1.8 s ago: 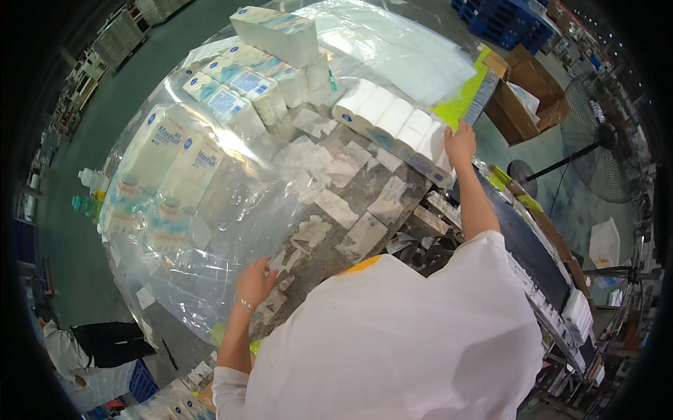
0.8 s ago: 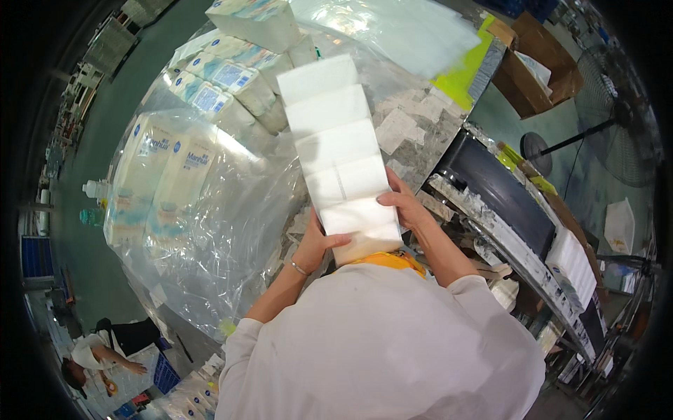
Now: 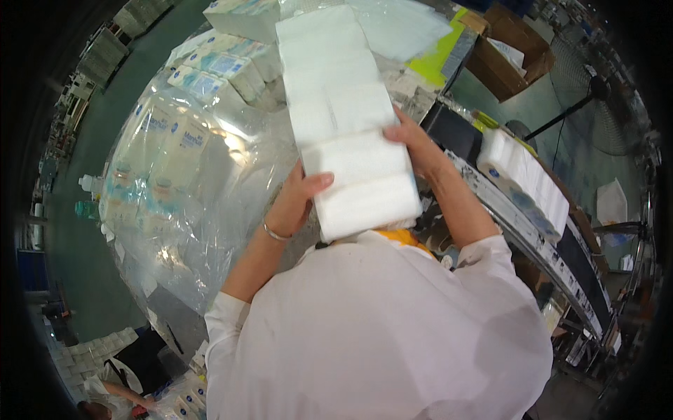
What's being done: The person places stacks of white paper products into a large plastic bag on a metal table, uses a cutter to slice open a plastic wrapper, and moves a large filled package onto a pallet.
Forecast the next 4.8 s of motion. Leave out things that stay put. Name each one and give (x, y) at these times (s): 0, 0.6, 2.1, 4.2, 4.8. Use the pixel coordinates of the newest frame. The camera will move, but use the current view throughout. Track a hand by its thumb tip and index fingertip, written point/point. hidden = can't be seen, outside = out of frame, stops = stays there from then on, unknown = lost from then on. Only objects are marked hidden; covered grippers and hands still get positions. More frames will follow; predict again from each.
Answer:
wrapped pack of white paper rolls: (347, 126) (386, 152) (156, 171) (143, 166) (143, 166)
wrapped pack of white paper rolls: (524, 181) (524, 181) (524, 181) (377, 77) (344, 82)
large clear plastic bag: (189, 194) (197, 194) (149, 201) (182, 188) (182, 188)
left hand: (331, 182)/(330, 156) (237, 255)/(200, 234) (138, 269)/(138, 270) (343, 129)/(355, 137) (306, 117)/(322, 116)
right hand: (386, 137)/(372, 100) (412, 134)/(400, 136) (146, 162)/(160, 131) (384, 128)/(376, 136) (393, 192)/(379, 140)

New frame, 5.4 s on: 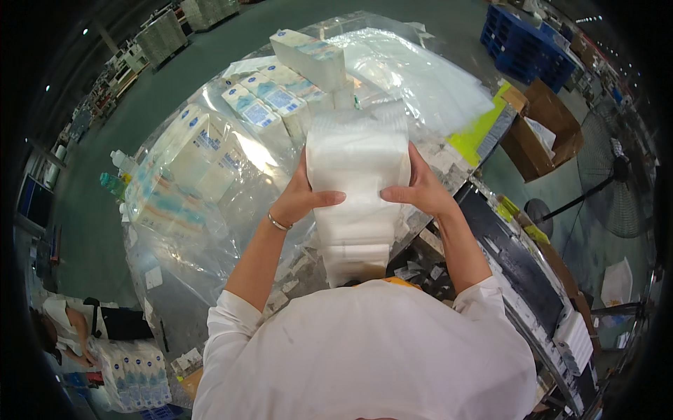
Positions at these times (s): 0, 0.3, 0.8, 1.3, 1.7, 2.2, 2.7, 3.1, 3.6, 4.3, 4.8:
wrapped pack of white paper rolls: (357, 199) (349, 199) (353, 200) (347, 206) (348, 201) (344, 202) (341, 199) (344, 203) (345, 206) (353, 207) (347, 214)
left hand: (340, 197)/(327, 146) (327, 194)/(309, 149) (328, 187)/(306, 148) (334, 212)/(301, 147) (322, 165)/(314, 142) (310, 148)/(312, 144) (319, 133)/(319, 136) (320, 150)/(320, 143) (319, 134)/(319, 139) (326, 136)/(326, 146) (324, 200)/(318, 156)
right hand: (383, 198)/(385, 141) (374, 202)/(376, 147) (376, 203)/(376, 139) (372, 191)/(369, 121) (366, 133)/(362, 133) (360, 176)/(359, 136) (358, 136)/(359, 133) (359, 143)/(360, 133) (353, 132)/(359, 143) (379, 131)/(388, 150) (381, 153)/(368, 174)

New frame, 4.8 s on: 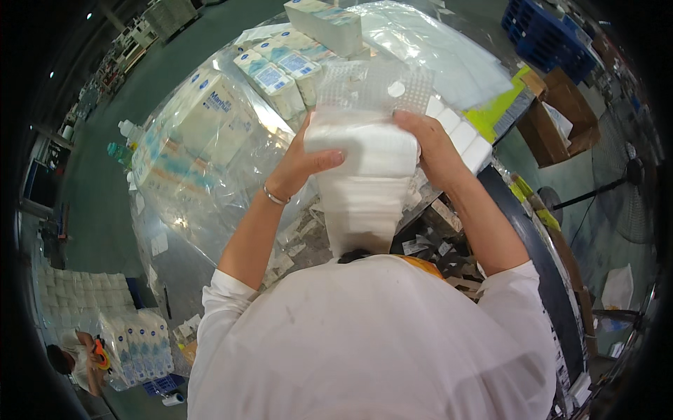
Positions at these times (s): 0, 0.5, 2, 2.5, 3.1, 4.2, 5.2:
wrapped pack of white paper rolls: (363, 173) (364, 171) (350, 173) (337, 176) (366, 227) (321, 183) (276, 199)
left hand: (340, 157)/(335, 115) (348, 147)/(341, 125) (317, 99)/(327, 104) (227, 152)/(248, 141) (303, 248)/(281, 213) (249, 175)/(257, 159) (231, 183)/(238, 160)
right hand: (400, 113)/(386, 135) (396, 134)/(399, 132) (370, 110)/(367, 120) (348, 194)/(347, 115) (323, 244)/(316, 219) (368, 188)/(344, 167) (309, 160)/(302, 129)

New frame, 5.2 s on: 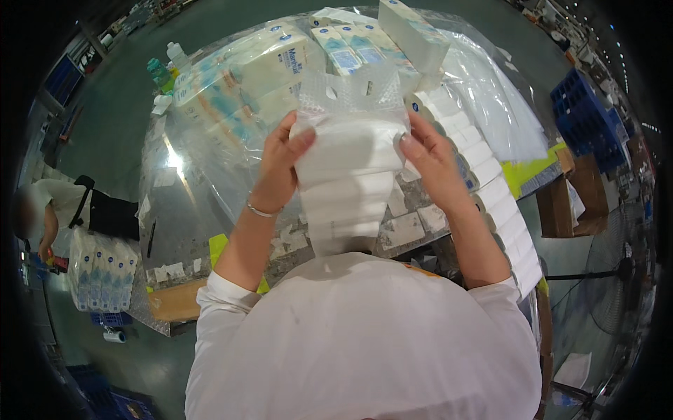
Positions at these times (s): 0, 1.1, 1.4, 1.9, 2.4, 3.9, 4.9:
wrapped pack of white paper rolls: (349, 168) (348, 171) (335, 160) (378, 143) (374, 209) (278, 121) (278, 121)
wrapped pack of white paper rolls: (457, 134) (457, 134) (457, 134) (457, 134) (457, 134) (449, 126) (432, 164)
large clear plastic bag: (252, 115) (252, 115) (252, 115) (252, 115) (265, 128) (281, 127) (272, 124)
left hand: (314, 133)/(322, 115) (334, 126)/(324, 103) (314, 116)/(307, 102) (291, 112)/(291, 105) (259, 198)/(252, 192) (299, 230)/(295, 225) (349, 191)/(349, 174)
right hand: (396, 145)/(392, 116) (390, 114)/(396, 108) (351, 139)/(367, 115) (402, 173)/(397, 152) (414, 210)/(401, 205) (472, 148)/(480, 147) (458, 173)/(448, 174)

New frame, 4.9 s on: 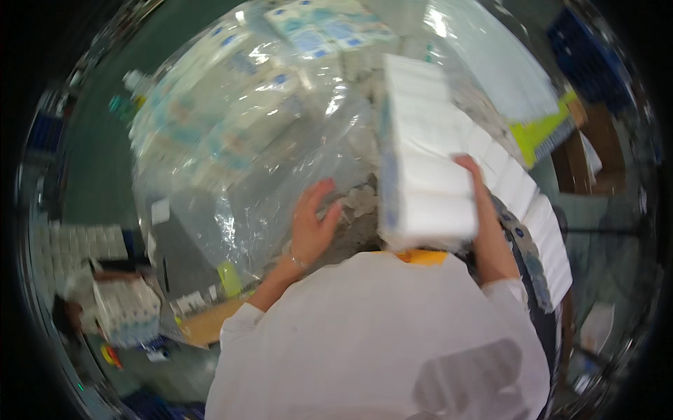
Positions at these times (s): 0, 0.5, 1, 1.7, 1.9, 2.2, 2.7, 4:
wrapped pack of white paper rolls: (424, 152) (381, 232) (227, 143) (211, 115) stops
wrapped pack of white paper rolls: (489, 160) (489, 160) (489, 160) (417, 102) (413, 105) (399, 133) (426, 153) (334, 224)
large clear plastic bag: (247, 147) (247, 147) (198, 156) (244, 145) (240, 142) (243, 147) (243, 147) (243, 135)
left hand: (333, 205)/(331, 185) (250, 238)/(223, 231) (216, 241)/(211, 238) (256, 191)/(247, 172) (241, 144)/(233, 137) (358, 174)/(357, 167) (346, 168)/(335, 145) (237, 206)/(230, 203)
right hand: (455, 158)/(444, 157) (421, 221)/(409, 225) (230, 123)/(244, 124) (452, 131)/(450, 128) (452, 108)/(463, 106) (421, 141)/(424, 142) (453, 139)/(439, 141) (358, 208)/(349, 208)

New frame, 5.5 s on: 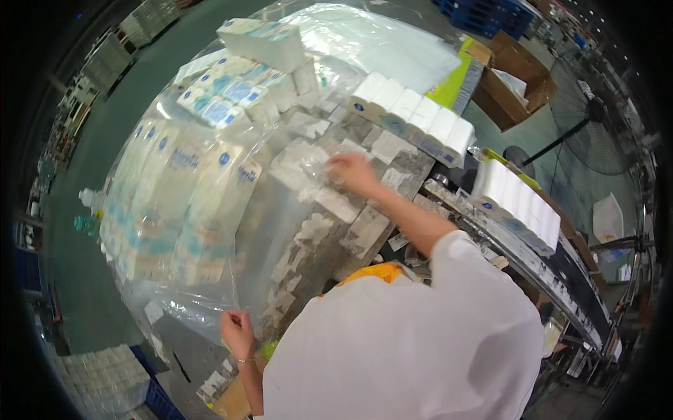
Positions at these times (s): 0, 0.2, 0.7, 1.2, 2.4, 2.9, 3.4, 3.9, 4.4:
wrapped pack of white paper rolls: (412, 118) (418, 115) (349, 142) (376, 173) (182, 191) (187, 201) stops
wrapped pack of white paper rolls: (517, 205) (517, 205) (517, 205) (517, 205) (517, 205) (393, 127) (364, 153) (393, 183) (317, 227)
large clear plastic bag: (205, 220) (207, 215) (207, 215) (207, 215) (187, 197) (205, 219) (205, 219) (205, 219) (192, 203)
left hand: (244, 313)/(239, 316) (287, 276)/(282, 278) (313, 162)/(324, 168) (300, 235)/(278, 218) (212, 268)/(206, 268) (314, 240)/(309, 227) (348, 166)/(361, 169) (243, 275)/(212, 267) (201, 313)/(198, 313)
right hand: (333, 170)/(331, 164) (441, 107)/(454, 106) (370, 148)/(365, 150) (410, 169)/(402, 171) (181, 212)/(181, 201) (442, 120)/(451, 117) (388, 143)/(385, 148) (443, 183)/(430, 184) (328, 216)/(317, 207)

